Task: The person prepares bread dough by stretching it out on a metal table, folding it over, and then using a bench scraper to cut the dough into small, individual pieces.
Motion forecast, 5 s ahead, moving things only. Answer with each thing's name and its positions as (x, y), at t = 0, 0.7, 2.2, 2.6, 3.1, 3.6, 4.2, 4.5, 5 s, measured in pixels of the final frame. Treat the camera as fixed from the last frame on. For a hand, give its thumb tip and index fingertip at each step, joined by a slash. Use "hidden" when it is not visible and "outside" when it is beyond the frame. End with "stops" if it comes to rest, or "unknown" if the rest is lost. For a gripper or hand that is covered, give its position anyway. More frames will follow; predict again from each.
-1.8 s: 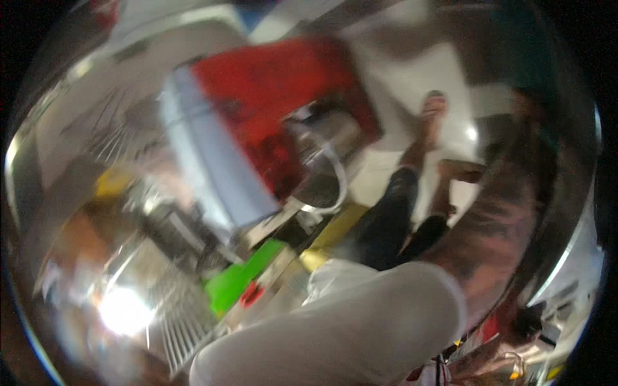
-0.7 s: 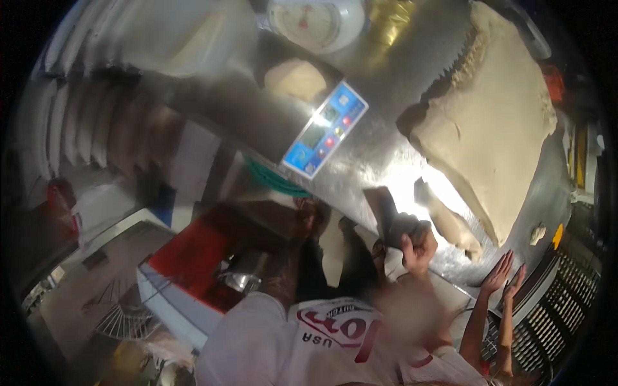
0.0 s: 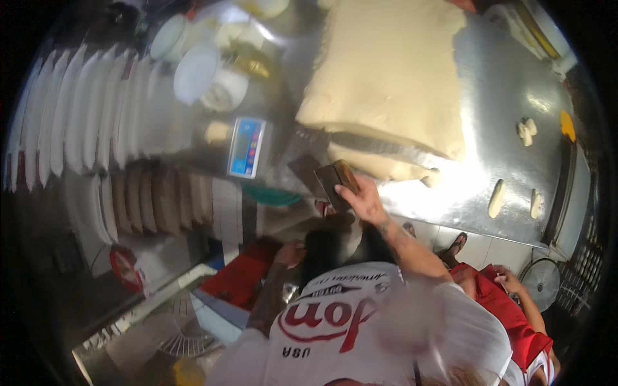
bench scraper with dark handle: (337, 183) (411, 172) (324, 156) (396, 205) (395, 180) (369, 193) (360, 154) (383, 198) (438, 167)
long strip of dough: (384, 168) (375, 156) (398, 169) stops
small dough piece: hidden hidden (326, 154) (243, 125) (228, 128) (289, 111) (514, 148) stops
small dough piece: hidden hidden hidden hidden hidden hidden hidden (345, 165) (226, 128)
left hand: (305, 252)/(303, 246) (359, 165)/(355, 146) (322, 165)/(316, 151) (245, 132)/(234, 124) (218, 127)/(209, 125) (280, 116)/(271, 105) (352, 172)/(349, 155) (345, 168)/(338, 152) (303, 140)/(299, 125)
right hand: (341, 187)/(345, 176) (413, 184)/(418, 167) (336, 165)/(338, 159) (396, 217)/(401, 204) (396, 192)/(400, 180) (375, 205)/(380, 190) (370, 169)/(374, 164) (394, 208)/(401, 196) (440, 168)/(432, 161)

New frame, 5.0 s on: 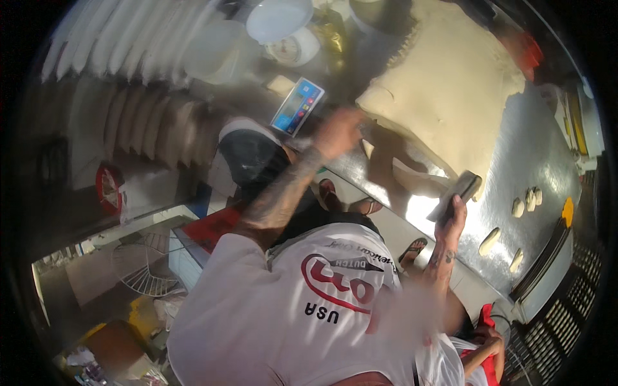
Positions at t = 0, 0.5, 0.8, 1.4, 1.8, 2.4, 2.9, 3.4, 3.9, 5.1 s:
bench scraper with dark handle: (457, 196) (413, 192) (376, 152) (407, 205) (410, 198) (407, 197) (406, 209) (404, 175) (422, 217) (388, 194)
small dough piece: (280, 85) (280, 85) (280, 85) (284, 83) (281, 86) (281, 86) (394, 107) (540, 182) stops
small dough piece: hidden hidden hidden hidden hidden hidden hidden (397, 169) (391, 154) (348, 133)
left hand: (352, 126)/(354, 111) (368, 154)/(367, 144) (362, 153)/(360, 147) (288, 86)/(282, 79) (272, 94)/(265, 81) (276, 91)/(274, 79) (432, 130)/(440, 120) (387, 176)/(390, 162) (373, 158)/(371, 139) (344, 134)/(334, 122)
right hand: (459, 197)/(453, 189) (412, 198)/(419, 189) (378, 165)/(386, 158) (406, 214)/(413, 201) (411, 205)/(416, 194) (408, 216)/(415, 203) (405, 223)/(412, 214) (402, 189)/(408, 186) (422, 225)/(433, 217) (389, 204)/(399, 192)

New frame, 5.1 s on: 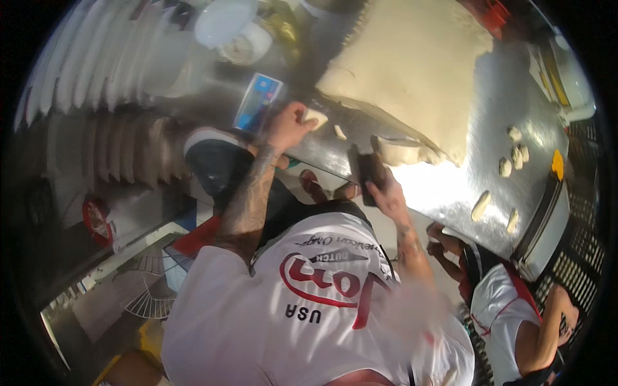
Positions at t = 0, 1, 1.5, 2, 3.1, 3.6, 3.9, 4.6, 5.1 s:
bench scraper with dark handle: (369, 174) (397, 181) (405, 157) (389, 153) (432, 180) (388, 175) (405, 157) (431, 178) (421, 164)
small dough piece: (315, 119) (242, 82) (530, 124) stops
small dough piece: hidden hidden hidden (377, 147) (249, 76) (448, 128) (513, 169) stops
small dough piece: hidden hidden hidden hidden hidden hidden hidden (369, 143) (249, 74)
left hand: (314, 120)/(303, 109) (232, 74)/(220, 71) (388, 148)/(384, 133) (376, 155)/(377, 136) (241, 68)/(224, 63) (377, 106)/(377, 90) (387, 157)/(386, 140) (365, 148)/(359, 130) (239, 75)/(224, 70)
right hand: (371, 184)/(380, 170) (396, 189)/(400, 181) (401, 175)/(411, 172) (390, 171)/(395, 166) (428, 185)/(430, 177) (391, 186)/(400, 177) (405, 172)/(414, 169) (426, 179)/(432, 173) (419, 169)/(421, 165)

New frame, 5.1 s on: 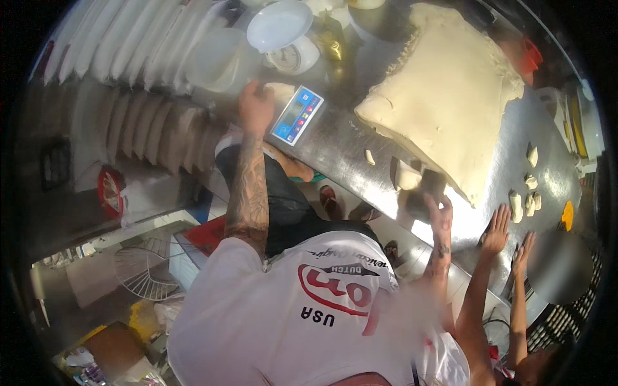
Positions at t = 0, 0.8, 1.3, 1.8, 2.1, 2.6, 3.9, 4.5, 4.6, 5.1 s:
bench scraper with dark handle: (431, 189) (395, 201) (405, 168) (437, 200) (413, 173) (418, 203) (394, 203) (403, 206) (386, 196) (399, 181)
small dough piece: (279, 92) (444, 133) (513, 169) stops
small dough piece: hidden hidden (386, 165) (355, 148) (275, 93) (280, 94) (266, 99) (283, 88) (340, 98) (549, 201)
left hand: (268, 90)/(254, 83) (383, 131)/(383, 115) (391, 180)/(392, 164) (362, 152)/(354, 137) (268, 92)/(262, 91) (267, 87)/(251, 81) (273, 99)/(264, 95) (290, 92)/(271, 84) (360, 101)/(353, 89) (380, 175)/(376, 155)
right hand: (428, 194)/(431, 191) (396, 214)/(401, 205) (403, 186)/(409, 183) (429, 201)/(436, 194) (409, 177)/(407, 172) (415, 208)/(418, 201) (395, 212)/(401, 201) (397, 214)/(401, 206) (387, 212)/(393, 202) (398, 198)/(406, 195)

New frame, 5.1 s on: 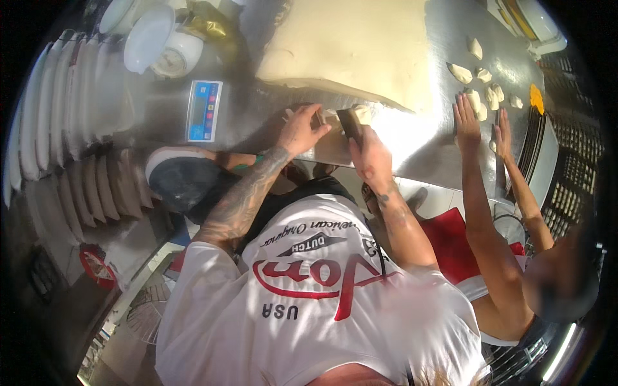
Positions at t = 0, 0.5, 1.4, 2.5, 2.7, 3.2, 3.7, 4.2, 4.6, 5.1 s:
bench scraper with dark handle: (349, 125) (344, 123) (370, 131) (344, 136) (354, 133) (379, 139) (373, 138) (359, 131) (336, 105) (336, 113)
long strip of dough: (353, 116) (353, 116) (353, 116) (353, 116) (353, 116) (353, 116) (353, 116) (336, 112) stops
small dough piece: hidden (326, 118) (185, 100) (184, 101) (184, 102) (189, 89) (361, 79) (522, 134) stops
small dough piece: hidden hidden hidden hidden hidden hidden hidden hidden (324, 110) (187, 92)
left hand: (327, 126)/(317, 107) (331, 128)/(323, 108) (300, 123)/(299, 108) (181, 106)/(173, 99) (179, 114)/(168, 105) (195, 93)/(184, 87) (364, 65)/(363, 58) (329, 115)/(323, 102) (328, 123)/(325, 107) (202, 89)/(189, 89)
right hand: (353, 143)/(361, 138) (350, 139)/(355, 131) (365, 139)/(370, 131) (345, 142)/(347, 131) (355, 140)/(357, 131) (378, 146)/(380, 137) (370, 145)/(376, 131) (362, 143)/(369, 136) (345, 124)/(349, 118) (341, 124)/(342, 108)

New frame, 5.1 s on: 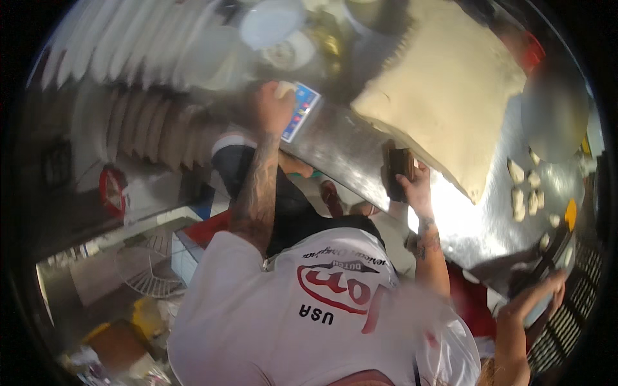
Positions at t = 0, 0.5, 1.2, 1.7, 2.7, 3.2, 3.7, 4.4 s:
bench scraper with dark handle: (401, 167) (419, 197) (400, 169) (391, 180) (409, 186) (403, 177) (399, 181) (402, 176)
small dough piece: (284, 90) (273, 94) (273, 94) (273, 94) (273, 94) (273, 94) (258, 88) (557, 239)
left hand: (297, 93)/(284, 87) (262, 95)/(251, 92) (385, 167)/(386, 160) (370, 155)/(369, 149) (380, 161)/(379, 151) (309, 106)/(295, 88) (246, 90)/(255, 86) (415, 125)/(413, 114)
right hand: (402, 178)/(407, 164) (418, 201)/(420, 190) (400, 183)/(409, 176) (394, 194)/(401, 184) (405, 190)/(408, 181) (400, 183)/(407, 171) (398, 190)/(406, 185) (403, 186)/(409, 177)

